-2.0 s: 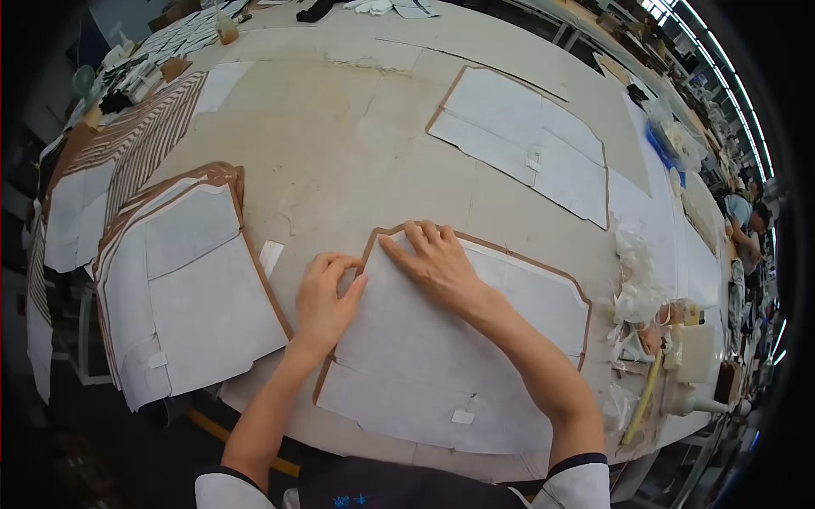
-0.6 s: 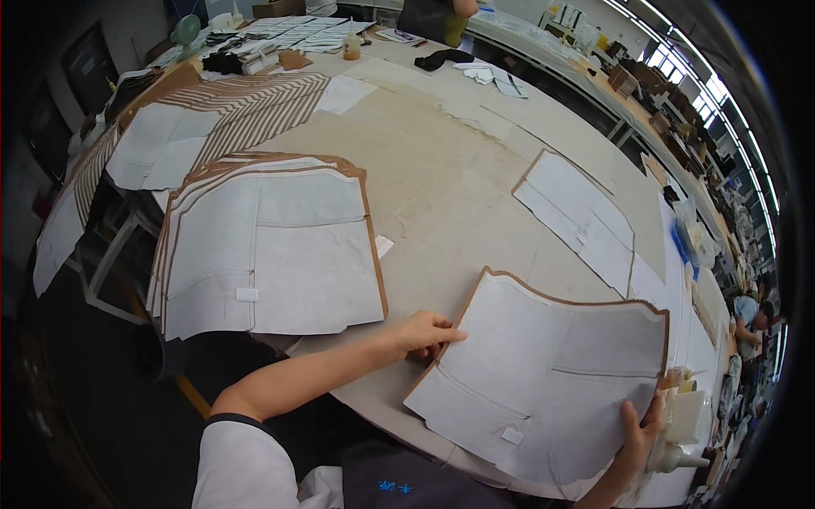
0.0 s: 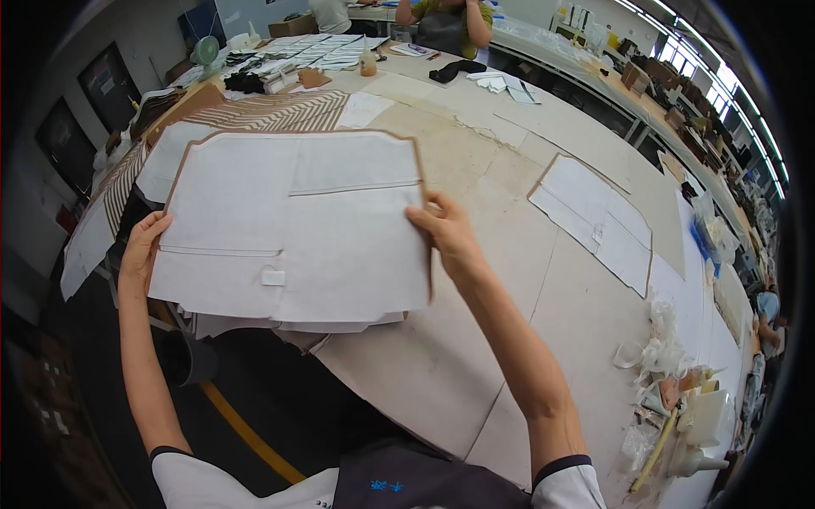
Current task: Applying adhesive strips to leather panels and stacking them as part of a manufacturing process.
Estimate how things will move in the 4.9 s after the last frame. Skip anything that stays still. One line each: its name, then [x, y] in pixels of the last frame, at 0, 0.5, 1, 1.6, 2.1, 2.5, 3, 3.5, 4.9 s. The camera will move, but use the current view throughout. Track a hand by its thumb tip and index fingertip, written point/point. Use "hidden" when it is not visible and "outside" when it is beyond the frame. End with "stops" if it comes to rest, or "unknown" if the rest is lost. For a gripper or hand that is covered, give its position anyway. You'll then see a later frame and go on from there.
white-lined leather panel with brown edge: [290, 227] [305, 240] stops
white-lined leather panel with brown edge: [596, 219] [596, 219] [606, 205] [499, 364] [494, 363] [495, 372] stops
white adhesive strip: hidden hidden hidden hidden hidden hidden [641, 389] outside [600, 324]
tangled bunch of white strips: [660, 341] [660, 341] [660, 341] [660, 341] [660, 341] [660, 341] [666, 338] [660, 318] [653, 335]
left hand: [169, 216]/[173, 217] [262, 258]/[263, 251] [444, 364]/[448, 361] [418, 279]/[432, 289] [432, 275]/[428, 271] [607, 334]/[610, 326] [642, 370]/[663, 365] [638, 333]/[654, 324] [558, 342]/[561, 350]
right hand: [408, 209]/[412, 199] [570, 261]/[571, 257] [624, 225]/[622, 222] [526, 447]/[528, 424] [508, 457]/[515, 440] [636, 388]/[640, 382] [635, 405]/[638, 396] outside/[643, 505] [644, 336]/[630, 340]

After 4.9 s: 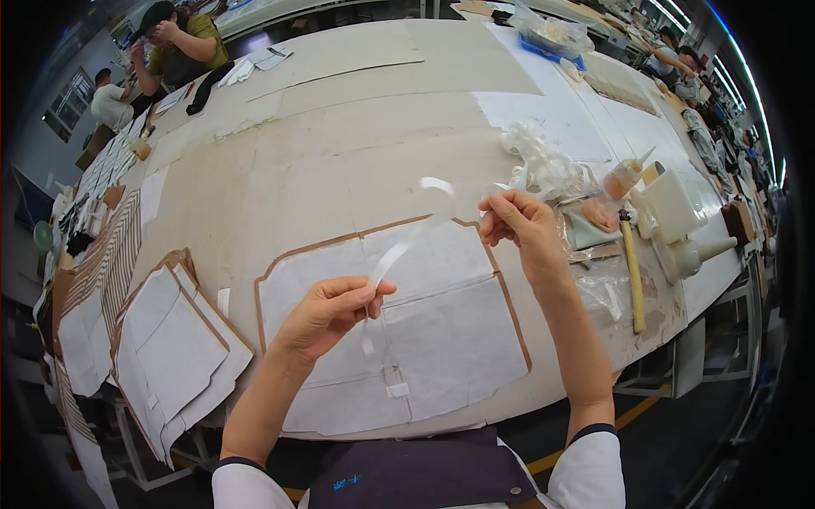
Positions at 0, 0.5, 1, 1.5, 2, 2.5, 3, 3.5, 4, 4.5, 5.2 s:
white adhesive strip: [414, 232] [346, 284] [356, 275] [367, 243] stops
left hand: [367, 292]/[384, 293] [318, 271]/[333, 273] [324, 267]/[319, 231] [340, 249]/[335, 258] [337, 250]/[328, 258] [337, 251]/[327, 259] [335, 251]/[326, 258] [343, 252]/[343, 232] [367, 278]/[367, 245] [393, 294]/[371, 247] [380, 299]/[368, 255]
right hand: [495, 199]/[482, 213] [367, 287]/[362, 291] [381, 276]/[379, 280] [395, 234]/[404, 238] [391, 238]/[404, 239] [391, 237]/[403, 238] [391, 237]/[406, 237] [388, 236]/[401, 236] [433, 222]/[441, 232] [430, 224]/[440, 230] [452, 224]/[460, 230]

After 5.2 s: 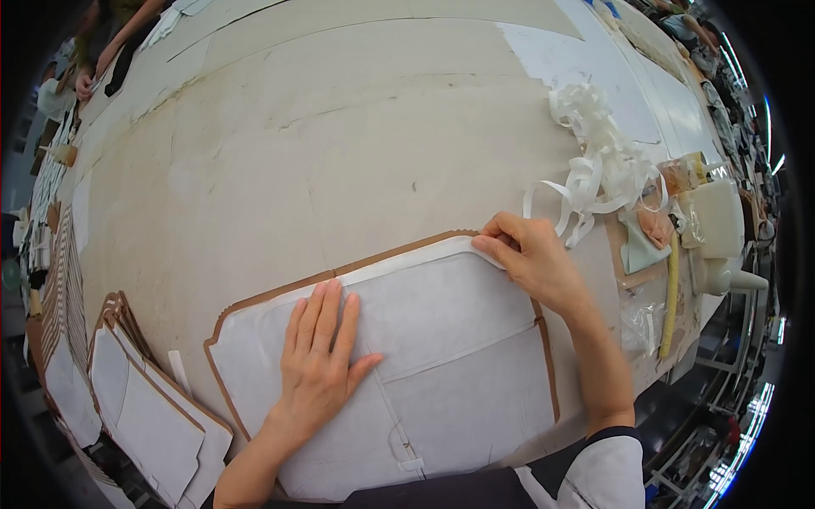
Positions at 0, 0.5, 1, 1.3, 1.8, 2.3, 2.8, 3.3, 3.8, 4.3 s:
white adhesive strip: [349, 279] [354, 277] [356, 277] [360, 275] [369, 272] [370, 272] [373, 269] [363, 274] [381, 260] [327, 280]
left hand: [376, 355]/[353, 298] [388, 352]/[347, 287] [414, 353]/[397, 283] [454, 344]/[450, 270] [478, 339]/[467, 262] [482, 346]/[476, 267] [491, 348]/[488, 267] [497, 347]/[501, 275] [409, 331]/[380, 290] [293, 287]/[279, 291]
right hand: [480, 241]/[490, 247] [476, 236]/[491, 243] [476, 238]/[487, 243] [469, 238]/[482, 240] [508, 255]/[514, 263] [504, 258]/[514, 270] [504, 255]/[514, 267] [534, 283]/[534, 274] [521, 278]/[514, 258] [357, 293]/[344, 289]

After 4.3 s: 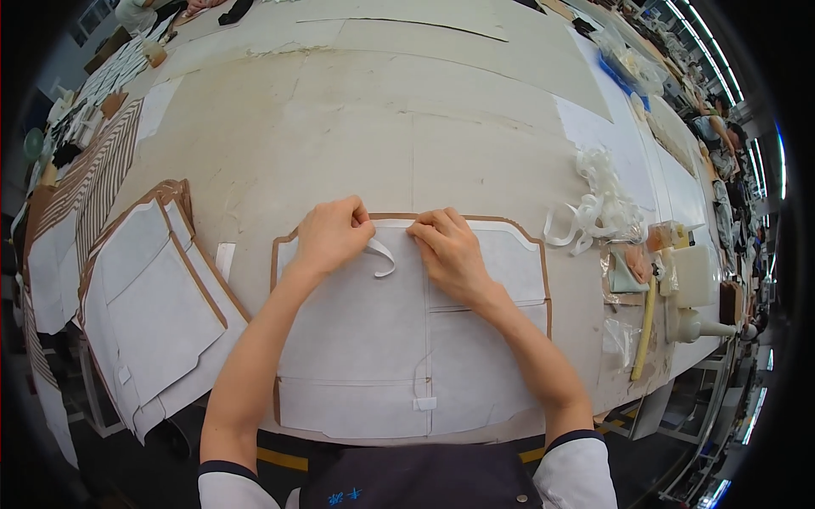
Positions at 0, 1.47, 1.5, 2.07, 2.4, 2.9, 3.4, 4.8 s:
left hand: [372, 222]/[355, 225] [312, 236]/[309, 241] [313, 235]/[309, 240] [313, 235]/[306, 241] [314, 229]/[307, 237] [286, 249]/[290, 260] [288, 248]/[289, 260] [265, 279]/[263, 275]
right hand: [422, 242]/[415, 234] [433, 259]/[421, 233] [433, 260]/[421, 233] [415, 261]/[399, 228] [347, 255]/[327, 227] [344, 258]/[321, 231] [331, 268]/[309, 240] [326, 274]/[294, 244]

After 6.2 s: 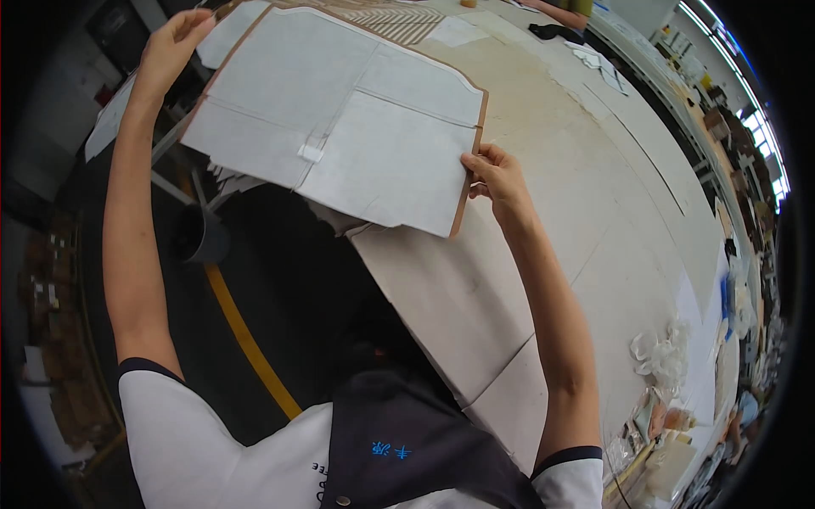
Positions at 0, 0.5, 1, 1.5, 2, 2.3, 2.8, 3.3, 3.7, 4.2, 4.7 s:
white-lined leather panel with brown edge: [341, 117] [344, 139] stops
fanned stack of white-lined leather panels: [369, 20] [369, 20] [369, 20] [369, 20] [369, 20] outside [323, 1] outside outside [606, 118] [623, 202]
left hand: [208, 25]/[208, 16] [255, 363]/[260, 361] [228, 220]/[237, 218] [243, 86]/[249, 88] [223, 140]/[228, 144] [220, 146]/[224, 150] [291, 70]/[301, 73] [316, 27]/[324, 25] [391, 29]/[414, 32] [555, 129]/[579, 147] [506, 134]/[531, 149]
right hand: [463, 160]/[462, 158] [502, 200]/[496, 197] [548, 266]/[544, 255] [471, 88]/[472, 91] [436, 58]/[442, 65] [424, 54]/[430, 58] [373, 44]/[387, 51] outside outside [691, 164]/[700, 185] [661, 324]/[661, 326]

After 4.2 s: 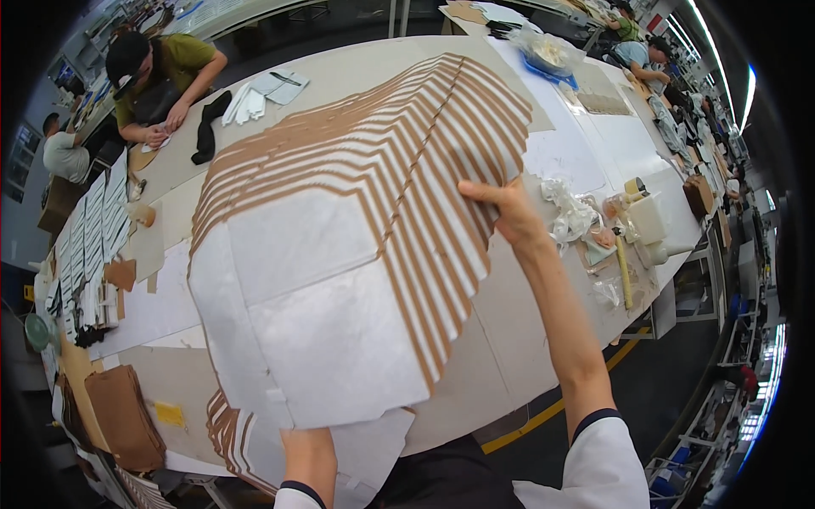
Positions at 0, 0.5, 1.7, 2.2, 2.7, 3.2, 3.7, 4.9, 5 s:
white-lined leather panel with brown edge: [350, 456] [350, 456] [338, 421] [328, 438] [272, 452] [170, 416] [155, 433] stops
fanned stack of white-lined leather panels: [357, 242] [415, 197] stops
uneven pile of white-lined leather panels: [325, 452] [325, 452] [313, 422] [303, 431] [247, 445] [163, 413] [151, 432] stops
fanned stack of white-lined leather panels: [143, 491] [143, 491] [143, 491] [143, 491] [143, 491] [143, 491] hidden outside outside
left hand: [348, 298]/[370, 274] [333, 333]/[350, 310] [267, 464]/[274, 455] [276, 477]/[278, 465] [234, 490]/[233, 477] [110, 436]/[104, 429] outside outside outside
right hand: [463, 186]/[473, 149] [536, 194]/[535, 186] [336, 314]/[360, 310] [342, 363]/[350, 351] [299, 393]/[301, 371] [215, 347]/[224, 337] [161, 470]/[165, 459] outside outside

